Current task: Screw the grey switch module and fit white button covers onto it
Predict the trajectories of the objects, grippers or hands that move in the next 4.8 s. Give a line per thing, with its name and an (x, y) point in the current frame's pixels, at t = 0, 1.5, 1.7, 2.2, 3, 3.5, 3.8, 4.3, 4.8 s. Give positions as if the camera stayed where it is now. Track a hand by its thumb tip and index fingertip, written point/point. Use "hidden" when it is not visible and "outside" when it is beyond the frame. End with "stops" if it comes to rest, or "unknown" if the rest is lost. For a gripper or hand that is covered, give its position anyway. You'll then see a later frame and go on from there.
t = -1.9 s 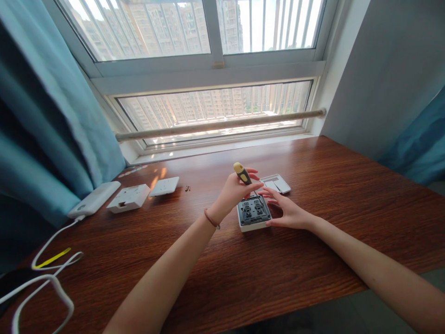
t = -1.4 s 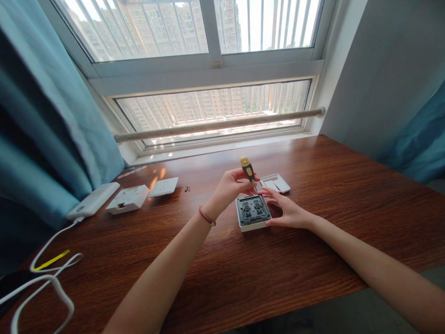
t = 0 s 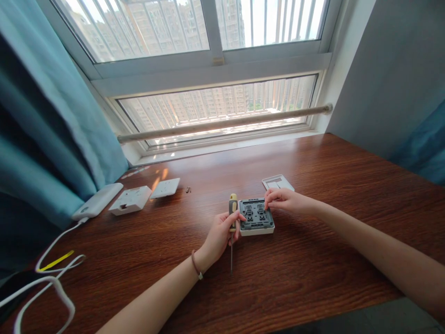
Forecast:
yellow and black screwdriver: (233, 217) (238, 219) (238, 218) (239, 219) (239, 218) (239, 218) (235, 217) (241, 221) (242, 221)
left hand: (239, 211)/(245, 221) (250, 219)/(251, 222) (249, 218)/(247, 227) (250, 218)/(247, 227) (249, 219)/(249, 225) (250, 219)/(249, 223) (244, 215)/(248, 211) (256, 225)/(252, 205) (258, 230)/(255, 209)

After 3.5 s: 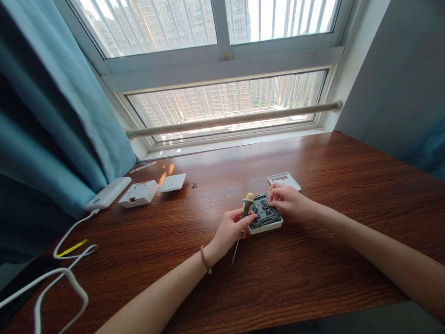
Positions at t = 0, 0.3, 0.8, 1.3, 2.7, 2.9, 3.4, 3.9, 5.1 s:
yellow and black screwdriver: (245, 213) (241, 212) (247, 216) (249, 216) (234, 213) (243, 226) (242, 228) (193, 177) (241, 207)
small metal screw: hidden hidden hidden (272, 204) (273, 202) (262, 227) (258, 232) hidden hidden
left hand: (257, 214)/(256, 219) (250, 210)/(254, 207) (262, 221)/(258, 201) (265, 226)/(261, 205) (243, 207)/(243, 218) (260, 225)/(259, 232) (261, 232)/(260, 237) (198, 183)/(196, 185) (244, 211)/(245, 209)
right hand: (269, 203)/(271, 206) (270, 203)/(270, 206) (272, 203)/(273, 207) (276, 202)/(273, 208) (276, 197)/(277, 200) (265, 226)/(268, 227) (262, 224)/(262, 225) (270, 212)/(265, 213) (277, 209)/(275, 211)

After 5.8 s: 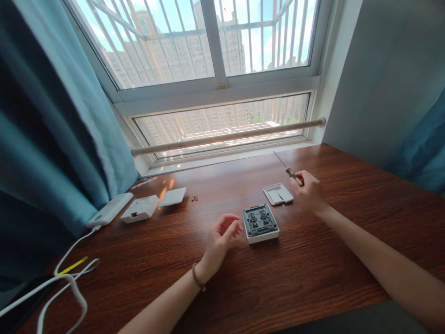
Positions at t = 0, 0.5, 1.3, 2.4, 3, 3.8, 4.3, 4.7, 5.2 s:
yellow and black screwdriver: (292, 174) (299, 183) (296, 185) stops
grey switch module: (260, 221) (260, 219) (260, 219) (259, 219) (257, 217) (259, 218) (256, 230) stops
white switch back box: (263, 237) (264, 235) (266, 234) (262, 233) (259, 231) (223, 194) (229, 196) (231, 197) (236, 200)
left hand: (239, 221)/(241, 221) (258, 235)/(251, 203) (260, 239)/(255, 207) (260, 241)/(253, 207) (258, 242)/(245, 199) (210, 196)/(221, 191) (214, 196)/(232, 192) (216, 196)/(235, 193) (219, 198)/(235, 196)
right hand: (293, 179)/(295, 179) (299, 185)/(303, 187) (297, 188)/(302, 187) (273, 239)/(260, 203) (270, 235)/(262, 199) (275, 235)/(264, 204) (270, 250)/(258, 215) (270, 252)/(255, 214) (266, 242)/(257, 207)

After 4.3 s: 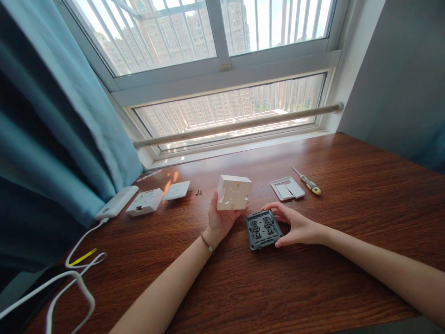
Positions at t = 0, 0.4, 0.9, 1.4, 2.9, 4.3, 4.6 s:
white switch back box: (234, 193) (236, 194) (242, 198) (257, 205) (173, 218) hidden (132, 230)
left hand: (218, 191)/(237, 187) (220, 192)/(240, 188) (223, 194)/(240, 191) (220, 201)/(244, 190) (174, 230)/(143, 219) unknown
right hand: (280, 251)/(266, 212) (279, 254)/(263, 212) (275, 242)/(265, 204) (278, 224)/(274, 210) (282, 211)/(277, 215) (285, 197)/(283, 190) (284, 200)/(279, 183)

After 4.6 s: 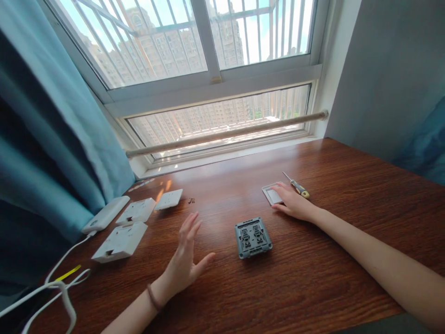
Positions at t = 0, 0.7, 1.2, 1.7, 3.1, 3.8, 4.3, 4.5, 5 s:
white button cover: (274, 196) (273, 196) (248, 234) (247, 236) (238, 236) (239, 238) (242, 237) stops
left hand: (211, 250)/(202, 222) (248, 242)/(242, 205) (249, 275)/(249, 223) (250, 271)/(250, 225) (232, 229)/(236, 238) (235, 226)/(239, 233) (239, 226)/(244, 230) (242, 228)/(243, 228) (243, 230)/(244, 223)
right hand: (275, 205)/(270, 188) (271, 205)/(272, 185) (248, 251)/(247, 218) (246, 255)/(244, 222) (257, 244)/(247, 223) (255, 251)/(247, 240) (253, 251)/(245, 249) stops

